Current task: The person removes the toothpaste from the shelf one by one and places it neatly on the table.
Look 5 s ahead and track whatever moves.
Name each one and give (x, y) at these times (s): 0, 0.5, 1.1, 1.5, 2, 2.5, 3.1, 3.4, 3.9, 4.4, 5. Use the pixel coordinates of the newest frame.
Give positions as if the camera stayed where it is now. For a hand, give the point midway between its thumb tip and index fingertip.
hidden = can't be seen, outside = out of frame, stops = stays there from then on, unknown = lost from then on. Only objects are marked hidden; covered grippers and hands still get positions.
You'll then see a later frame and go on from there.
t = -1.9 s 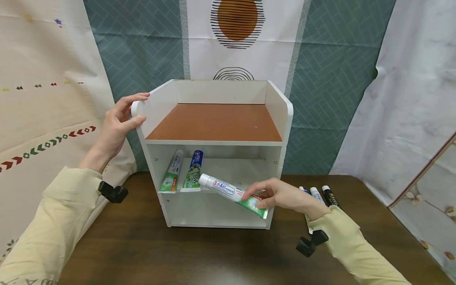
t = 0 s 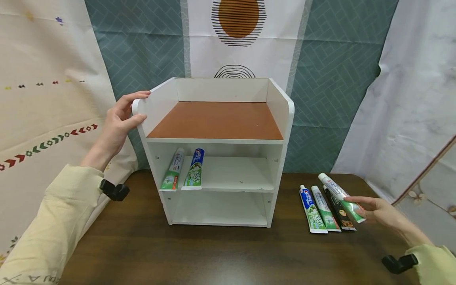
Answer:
white and green toothpaste tube: (341, 198) (353, 204) (349, 208) (350, 208) (351, 210) (342, 210) stops
right hand: (348, 205) (354, 212) (352, 216) (354, 218) (351, 208) (313, 203) (268, 203) (250, 198) (215, 185) (194, 181) (186, 180)

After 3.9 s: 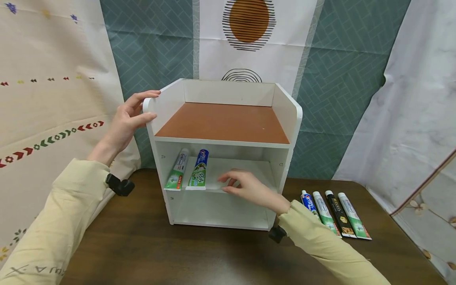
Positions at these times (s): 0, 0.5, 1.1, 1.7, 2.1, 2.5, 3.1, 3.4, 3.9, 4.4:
blue and green toothpaste tube: (199, 169) (199, 169) (197, 169) (201, 170) (210, 177) (222, 196) (271, 217) (298, 220) (328, 221) (335, 207)
right hand: (219, 186) (199, 182) (190, 180) (200, 178) (219, 184) (237, 203) (291, 221) (317, 222) (347, 226) (352, 217)

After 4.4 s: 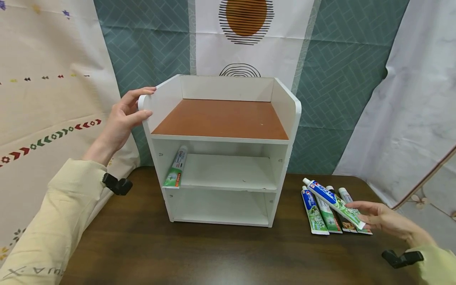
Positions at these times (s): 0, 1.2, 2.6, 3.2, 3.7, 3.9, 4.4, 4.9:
blue and green toothpaste tube: (335, 203) (366, 204) hidden (369, 211) stops
right hand: (353, 212) (373, 214) unknown

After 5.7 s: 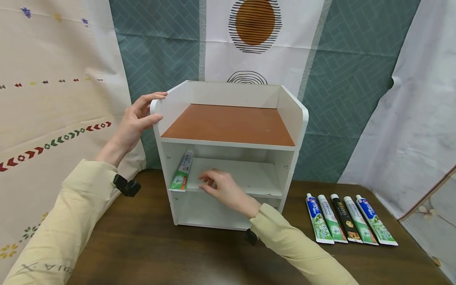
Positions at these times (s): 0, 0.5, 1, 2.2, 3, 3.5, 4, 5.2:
white and green toothpaste tube: (183, 170) (183, 170) (182, 170) (203, 173) (234, 199) (263, 213) (297, 218) (365, 204)
right hand: (197, 184) (179, 179) (173, 178) (204, 180) (246, 205) (278, 216) (317, 217) (377, 210)

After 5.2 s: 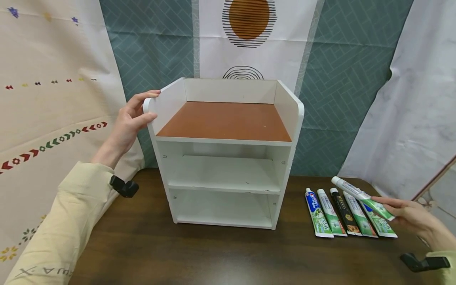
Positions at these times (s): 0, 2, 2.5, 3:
white and green toothpaste tube: (363, 198) (389, 216) stops
right hand: (376, 203) (393, 226) unknown

